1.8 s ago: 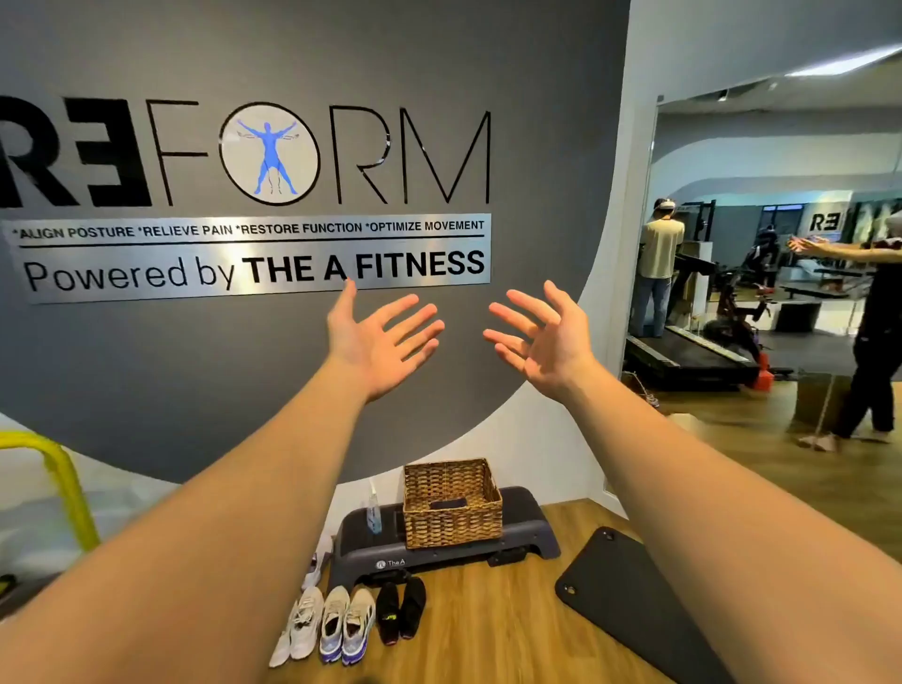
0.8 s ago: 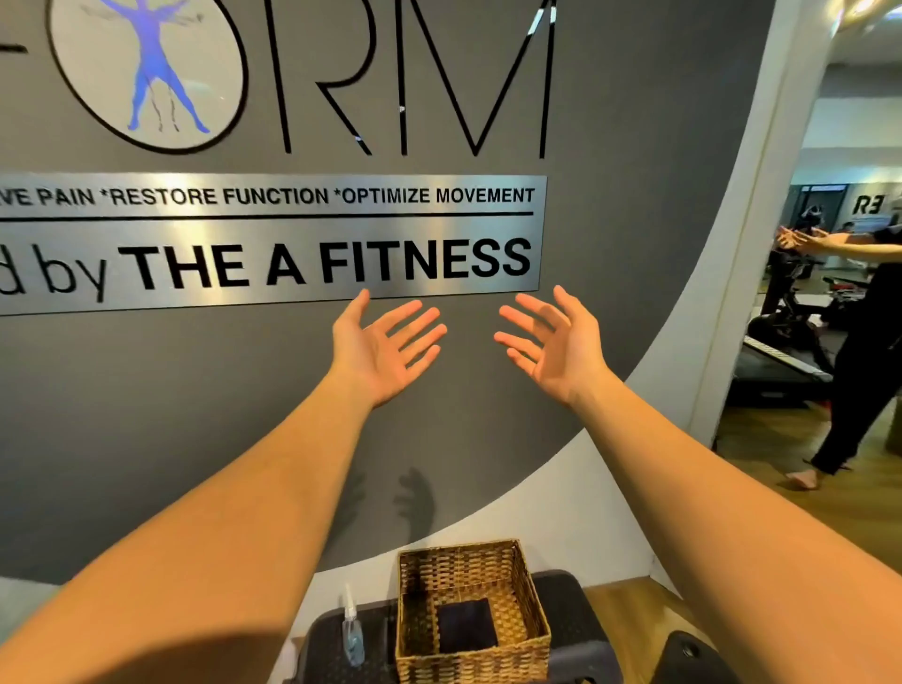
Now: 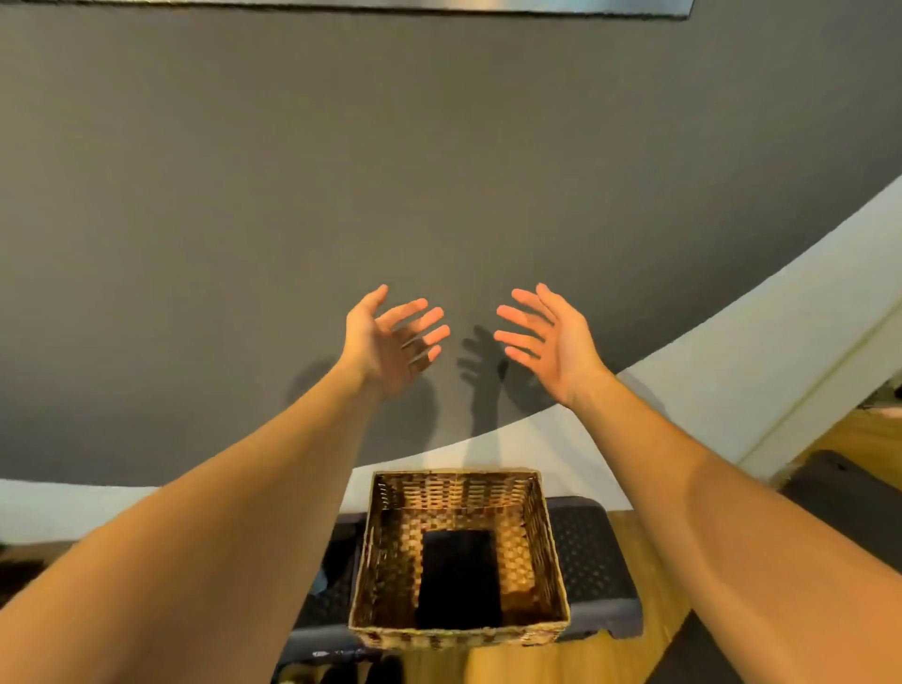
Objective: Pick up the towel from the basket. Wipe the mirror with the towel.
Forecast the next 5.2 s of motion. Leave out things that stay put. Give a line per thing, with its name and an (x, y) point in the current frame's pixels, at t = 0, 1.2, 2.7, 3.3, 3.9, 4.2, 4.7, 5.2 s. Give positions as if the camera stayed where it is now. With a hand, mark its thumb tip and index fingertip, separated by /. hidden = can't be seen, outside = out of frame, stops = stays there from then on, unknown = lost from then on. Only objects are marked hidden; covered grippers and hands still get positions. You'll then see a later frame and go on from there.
folded black towel: (459, 578) (456, 576) outside hidden hidden hidden hidden hidden
left hand: (389, 291)/(425, 309) (435, 562)/(428, 569) outside unknown
right hand: (539, 288)/(515, 297) (469, 566)/(480, 567) outside unknown

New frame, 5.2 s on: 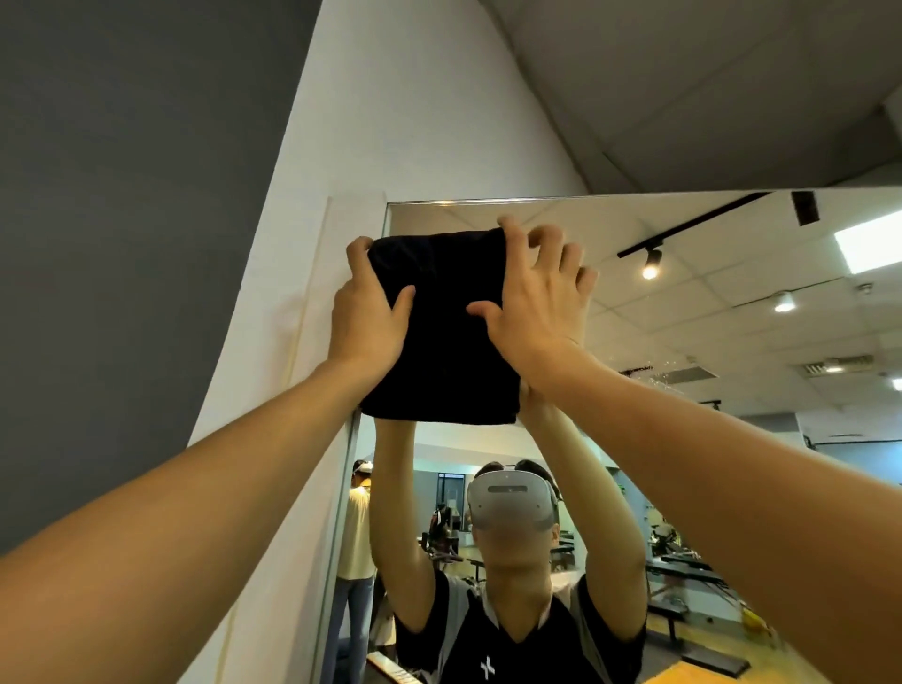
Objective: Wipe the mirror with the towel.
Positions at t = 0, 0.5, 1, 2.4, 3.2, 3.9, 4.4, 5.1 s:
folded black towel: (443, 327) (429, 346) (434, 269) (689, 275) outside outside outside (856, 356)
left hand: (409, 286)/(376, 242) (410, 332)/(397, 276) (414, 245)/(403, 202) (688, 256)/(668, 203) outside outside outside (862, 348)/(823, 278)
right hand: (475, 305)/(502, 220) (419, 343)/(437, 281) (423, 249)/(421, 204) (700, 254)/(692, 209) outside outside outside (868, 346)/(852, 281)

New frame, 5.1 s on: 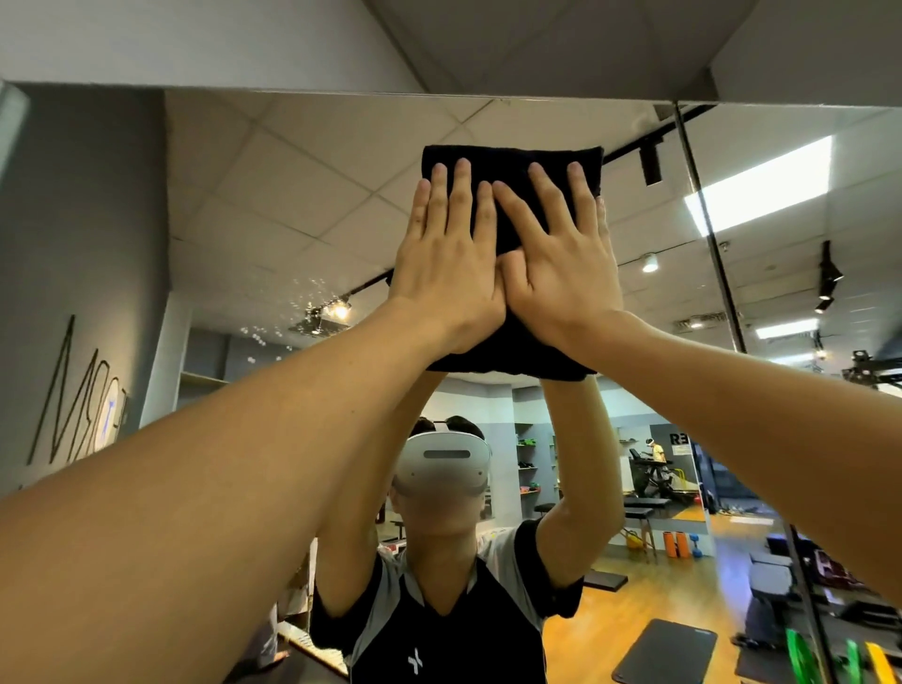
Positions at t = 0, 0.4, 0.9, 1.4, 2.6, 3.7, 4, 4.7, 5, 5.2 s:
folded black towel: (505, 261) (366, 259) (127, 259) (32, 258) (8, 354) (329, 348) (448, 341) (605, 326) (661, 326) (667, 326)
left hand: (498, 250)/(474, 176) (344, 252)/(326, 174) (103, 250)/(89, 170) outside outside (334, 355)/(300, 265) (468, 345)/(429, 260) (628, 329)/(582, 248) (686, 328)/(641, 247) (692, 332)/(648, 251)
right hand: (507, 248)/(502, 180) (356, 246)/(358, 177) (112, 246)/(124, 175) (3, 248)/(18, 176) (6, 360)/(29, 273) (345, 352)/(345, 270) (473, 342)/(470, 265) (627, 327)/(612, 251) (682, 325)/(669, 252) (686, 327)/(675, 255)

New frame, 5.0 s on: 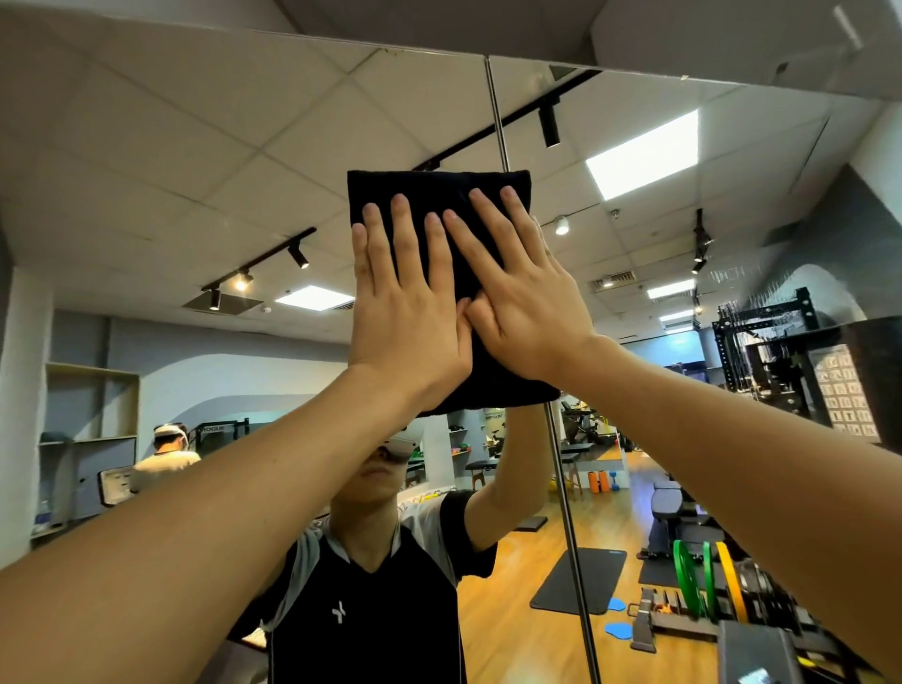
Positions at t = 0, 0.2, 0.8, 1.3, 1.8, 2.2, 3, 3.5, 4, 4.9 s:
folded black towel: (451, 289) (456, 290) (471, 366) (457, 417) (364, 432) (199, 459) outside outside outside outside
left hand: (465, 291)/(426, 209) (471, 294)/(433, 213) (483, 386)/(442, 301) (457, 441)/(422, 354) (346, 457)/(310, 367) (168, 488)/(126, 389) outside outside outside outside
right hand: (470, 288)/(460, 214) (473, 290)/(466, 217) (483, 381)/(483, 303) (466, 425)/(459, 342) (355, 443)/(353, 349) (172, 476)/(185, 365) outside outside outside outside

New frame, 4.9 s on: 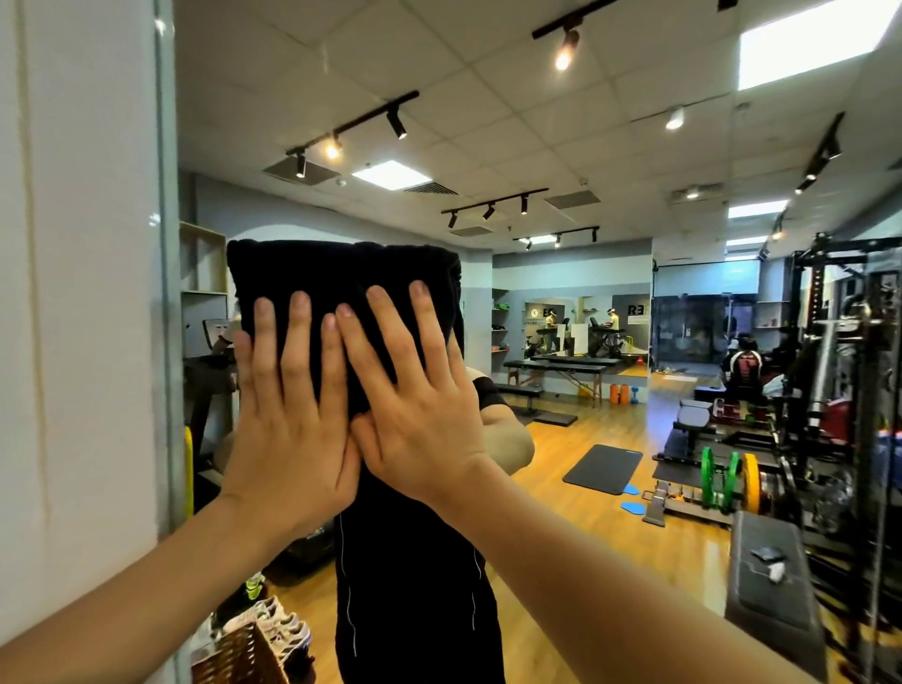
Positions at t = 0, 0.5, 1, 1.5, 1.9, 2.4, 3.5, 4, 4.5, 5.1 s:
folded black towel: (348, 367) (534, 355) (740, 346) (837, 346) (848, 350) (846, 466) (657, 465) (431, 481) (268, 494) (269, 567)
left hand: (362, 397)/(321, 312) (550, 387)/(526, 303) (748, 373)/(730, 300) (842, 372)/(834, 301) (845, 379)/(845, 309) (839, 499)/(827, 432) (625, 506)/(609, 437) (404, 524)/(381, 444) (232, 537)/(208, 450) (247, 632)/(224, 544)
right hand: (360, 385)/(358, 306) (552, 371)/(552, 300) (753, 355)/(747, 293) (847, 354)/(842, 294) (857, 361)/(854, 302) (855, 485)/(836, 421) (642, 500)/(635, 422) (402, 521)/(413, 430) (229, 533)/(242, 434) (246, 627)/(244, 533)

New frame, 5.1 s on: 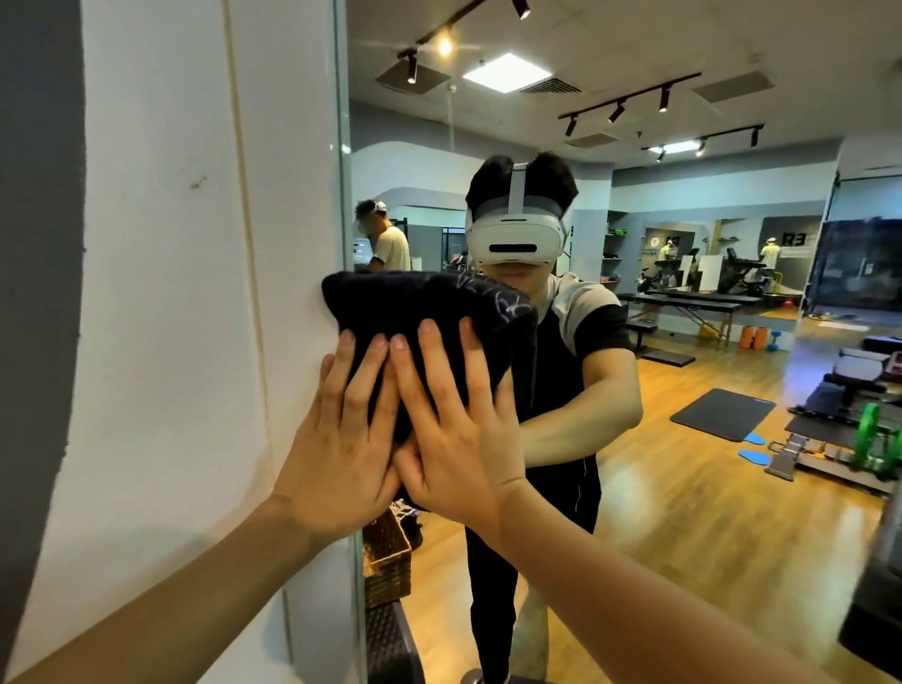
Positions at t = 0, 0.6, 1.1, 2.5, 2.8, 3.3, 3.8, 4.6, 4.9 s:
folded black towel: (428, 384) (443, 443) (450, 449) (647, 463) (809, 473) outside outside outside (840, 600)
left hand: (409, 435)/(391, 357) (429, 475)/(406, 409) (429, 485)/(408, 417) (634, 493)/(617, 421) (806, 504)/(801, 426) outside outside outside (783, 625)/(799, 561)
right hand: (409, 431)/(409, 347) (432, 483)/(430, 403) (423, 482)/(427, 408) (654, 486)/(651, 410) (836, 494)/(846, 414) outside outside outside (810, 618)/(838, 552)

